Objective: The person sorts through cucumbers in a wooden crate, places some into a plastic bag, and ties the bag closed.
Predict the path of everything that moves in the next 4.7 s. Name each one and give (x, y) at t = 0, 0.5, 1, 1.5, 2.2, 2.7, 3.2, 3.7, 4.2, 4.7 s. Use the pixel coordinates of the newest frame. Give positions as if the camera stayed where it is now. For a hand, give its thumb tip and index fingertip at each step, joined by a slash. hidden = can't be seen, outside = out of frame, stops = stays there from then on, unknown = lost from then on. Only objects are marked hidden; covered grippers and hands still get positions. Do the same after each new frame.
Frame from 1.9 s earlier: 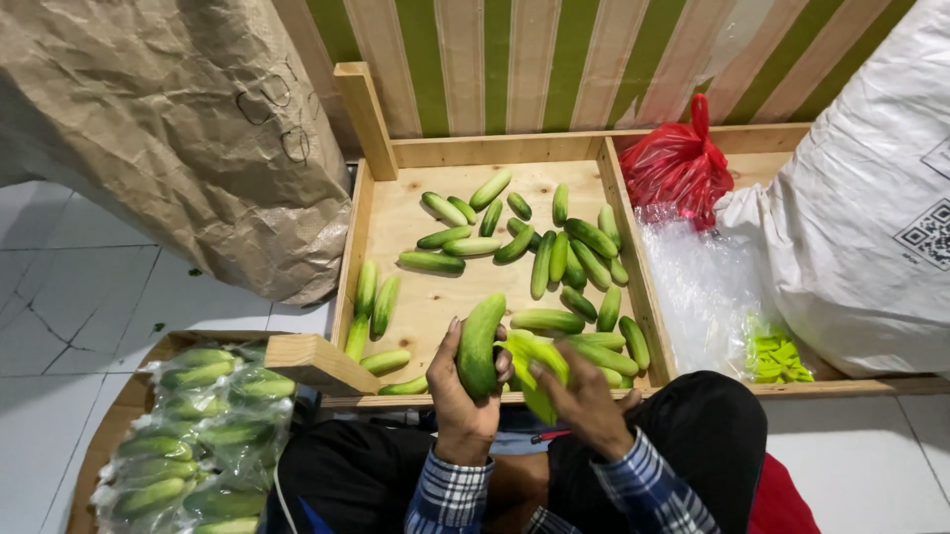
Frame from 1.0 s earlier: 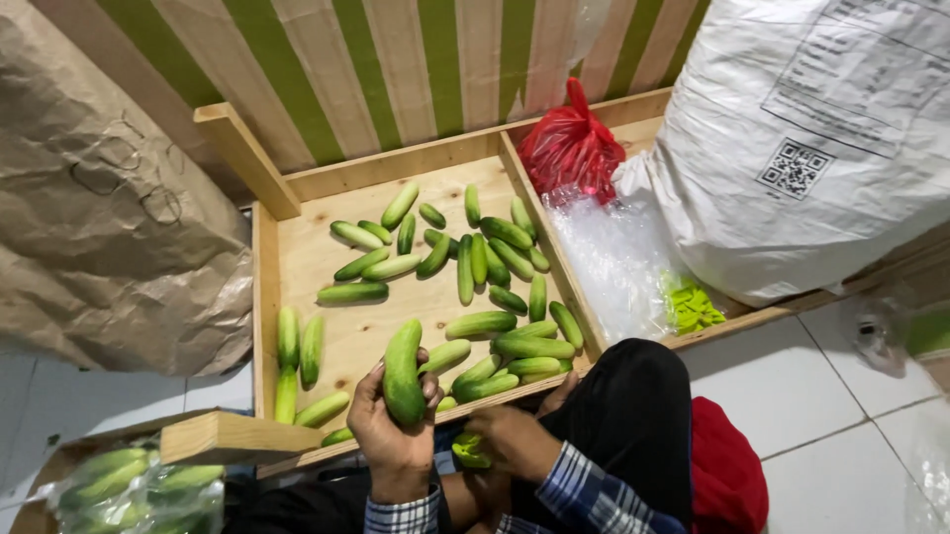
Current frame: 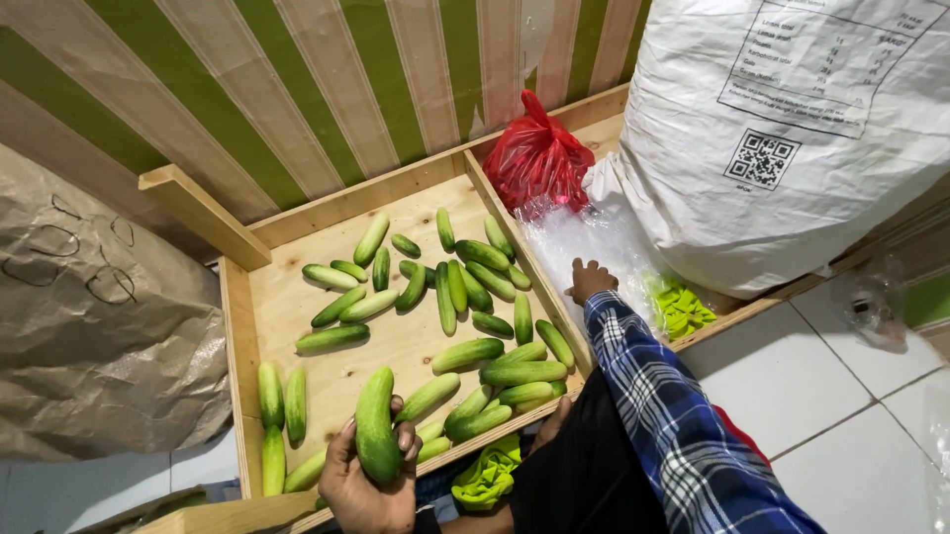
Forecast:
green cucumber: (374, 424) (368, 428) (387, 420) (400, 443) (375, 426) (382, 414) (411, 403) (400, 390) (413, 367) (419, 361)
small clear plastic bag: hidden (594, 252) (534, 239) (414, 345) (356, 368) (364, 352) (350, 350) (338, 368) (332, 384) (349, 353)
left hand: (352, 425)/(382, 404) (343, 427)/(378, 401) (368, 408)/(368, 369) (376, 410)/(393, 395) (343, 415)/(340, 388) (354, 413)/(351, 385) (328, 414)/(329, 391) (354, 405)/(352, 379) (389, 408)/(360, 383) (388, 415)/(383, 391)
right hand: (567, 291)/(579, 266) (595, 271)/(590, 271) (546, 254)/(533, 245) (439, 363)/(415, 362) (379, 452)/(383, 410) (382, 444)/(374, 400) (423, 423)/(414, 371) (382, 437)/(390, 372) (404, 393)/(410, 367) (415, 395)/(409, 355)

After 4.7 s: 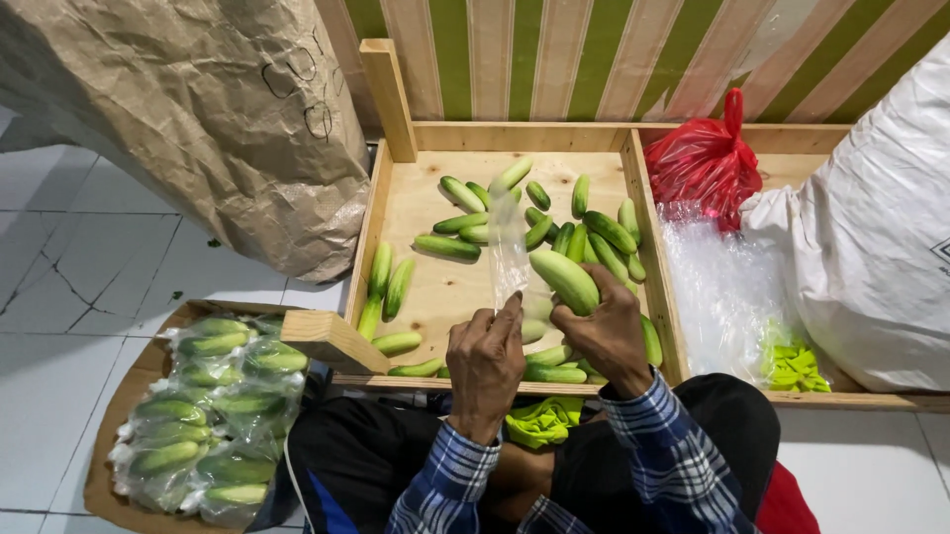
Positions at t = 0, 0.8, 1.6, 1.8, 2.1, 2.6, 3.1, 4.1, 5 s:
green cucumber: (566, 282) (561, 332) (558, 328) (554, 327) (554, 330) (547, 366) (548, 349) (518, 342) (532, 339)
small clear plastic bag: (508, 249) (522, 327) (545, 333) (543, 333) (548, 340) (548, 361) (544, 340) (523, 332) (536, 332)
left hand: (518, 315)/(522, 294) (512, 302)/(514, 299) (540, 302)/(553, 316) (535, 297)/(549, 308) (539, 304)/(551, 314) (528, 302)/(544, 309) (513, 296)/(517, 308) (519, 304)/(500, 311) (518, 313)/(515, 309)
right hand: (550, 308)/(557, 274) (566, 360)/(545, 301) (545, 354)/(542, 298) (552, 350)/(542, 308) (554, 358)/(540, 312) (556, 337)/(555, 331) (571, 316)/(564, 324) (554, 301)/(551, 305) (557, 306)/(559, 298)

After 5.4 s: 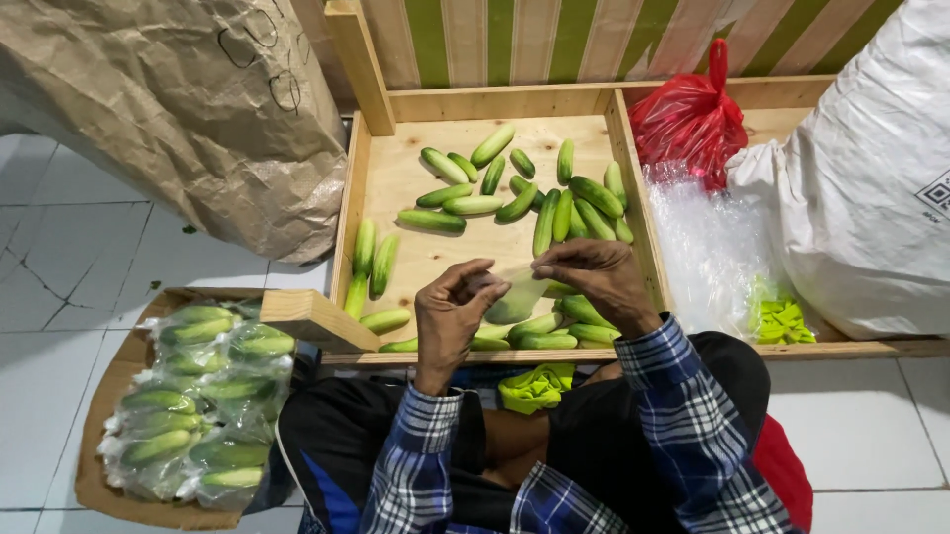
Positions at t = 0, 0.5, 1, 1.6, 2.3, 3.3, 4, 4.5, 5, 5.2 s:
green cucumber: (511, 304) (521, 306) (515, 309) (519, 307) (507, 301) (531, 337) (518, 331) (516, 329) stops
small clear plastic bag: (514, 297) (518, 300) (515, 303) (516, 301) (505, 296) (525, 321) (518, 320) stops
left hand: (510, 284)/(493, 262) (508, 276)/(494, 279) (513, 295)/(504, 271) (521, 288)/(510, 269) (501, 259)/(500, 267) (526, 302)/(508, 264) (528, 284)/(518, 278) (522, 303)/(514, 272) (517, 291)/(498, 267) (520, 298)/(500, 283)
right hand: (531, 275)/(535, 262) (522, 281)/(524, 272) (533, 281)/(534, 267) (526, 278)/(527, 266) (515, 272)/(514, 261) (525, 282)/(532, 270) (532, 291)/(526, 281) (529, 297)/(533, 283) (531, 301)/(531, 292) (529, 304)/(529, 292)

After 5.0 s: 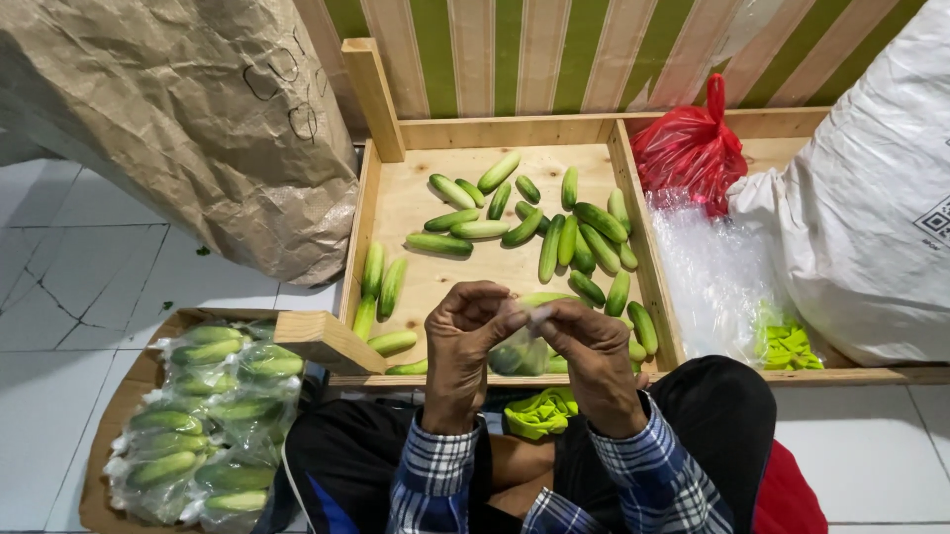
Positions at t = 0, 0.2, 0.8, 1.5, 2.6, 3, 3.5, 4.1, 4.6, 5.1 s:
green cucumber: (517, 352) (519, 350) (525, 380) (541, 365) (528, 360) (535, 374) (553, 409) (553, 413) (541, 406) (519, 348)
small clear plastic bag: (521, 343) (522, 342) (526, 371) (541, 358) (526, 352) (535, 365) (553, 395) (552, 399) (541, 394) (522, 342)
left hand: (525, 315)/(506, 291) (527, 321)/(508, 307) (535, 346)/(514, 326) (535, 351)/(531, 327) (539, 337)/(518, 324) (542, 336)/(551, 319) (546, 326)/(555, 339) (543, 327)/(557, 349) (544, 317)/(550, 341) (529, 319)/(549, 315)
right hand: (539, 325)/(538, 316) (536, 327)/(537, 316) (531, 346)/(529, 326) (549, 333)/(555, 322) (542, 335)/(537, 326) (537, 331)/(535, 330) (546, 354)/(548, 281) (612, 272)/(580, 264) (544, 330)/(538, 311) (520, 309)/(519, 302)

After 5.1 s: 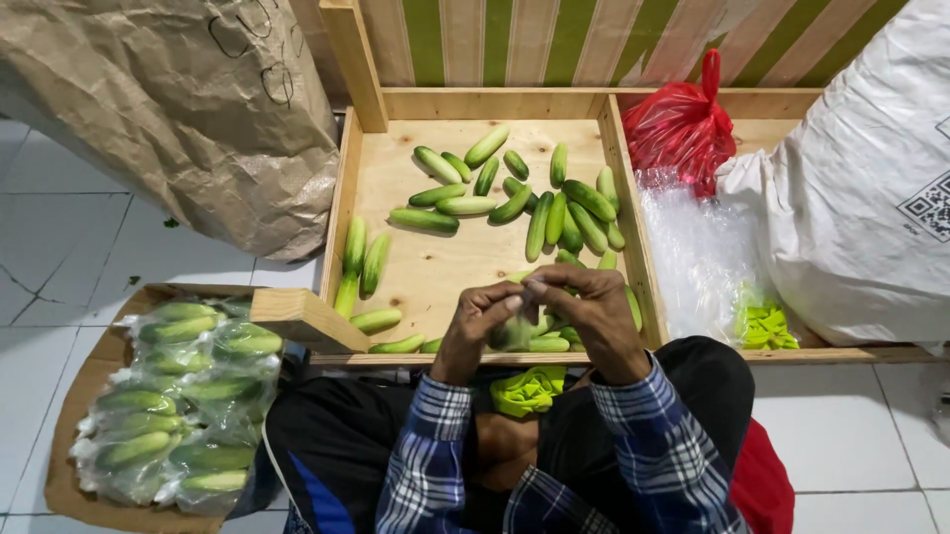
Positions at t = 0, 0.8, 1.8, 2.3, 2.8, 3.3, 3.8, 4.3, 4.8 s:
green cucumber: (512, 329) (499, 367) (478, 309) (505, 313) (516, 330) (507, 346) (500, 350) (499, 346) (510, 340)
small clear plastic bag: (515, 323) (493, 347) (480, 314) (505, 307) (510, 323) (502, 339) (495, 343) (496, 338) (506, 333)
left hand: (523, 299)/(542, 296) (475, 319)/(489, 316) (483, 323)/(481, 325) (488, 289)/(490, 273) (491, 304)/(491, 299) (484, 325)/(483, 325) (487, 336)/(482, 327) (484, 323)/(476, 310) (489, 319)/(481, 308)
right hand: (514, 289)/(513, 282) (506, 356)/(504, 348) (499, 358)/(498, 352) (504, 286)/(501, 284) (497, 293)/(513, 280) (482, 312)/(482, 306) (489, 336)/(481, 321) (491, 329)/(487, 319) (497, 321)/(496, 317)

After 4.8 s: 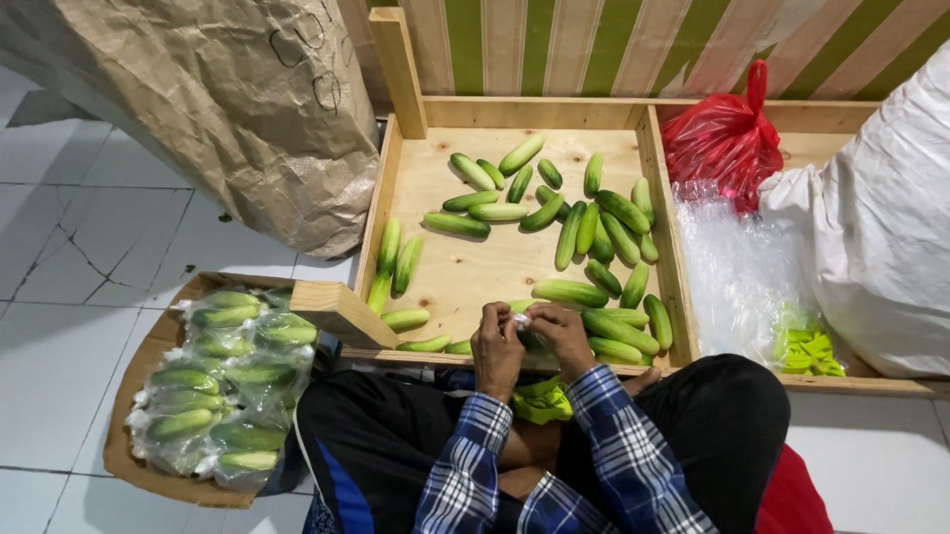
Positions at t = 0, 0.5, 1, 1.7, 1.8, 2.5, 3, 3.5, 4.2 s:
green cucumber: (534, 344) (537, 343) (538, 342) (536, 345) (535, 345) (528, 346) (527, 344) (526, 343) (493, 335)
small clear plastic bag: (530, 337) (534, 336) (535, 336) (533, 338) (533, 338) (525, 338) (524, 337) (523, 336) (491, 330)
left hand: (514, 321)/(507, 310) (523, 319)/(516, 310) (519, 326)/(516, 319) (520, 329)/(523, 325) (519, 325)/(521, 323) (507, 320)/(506, 323) (501, 320)/(504, 325) (510, 323)/(505, 322) (455, 324)/(453, 324)
right hand: (522, 324)/(522, 320) (538, 328)/(530, 323) (533, 333)/(527, 326) (528, 331)/(521, 321) (526, 330)/(519, 320) (520, 334)/(528, 305) (521, 328)/(526, 305) (521, 330)/(524, 306) (507, 359)/(502, 302)

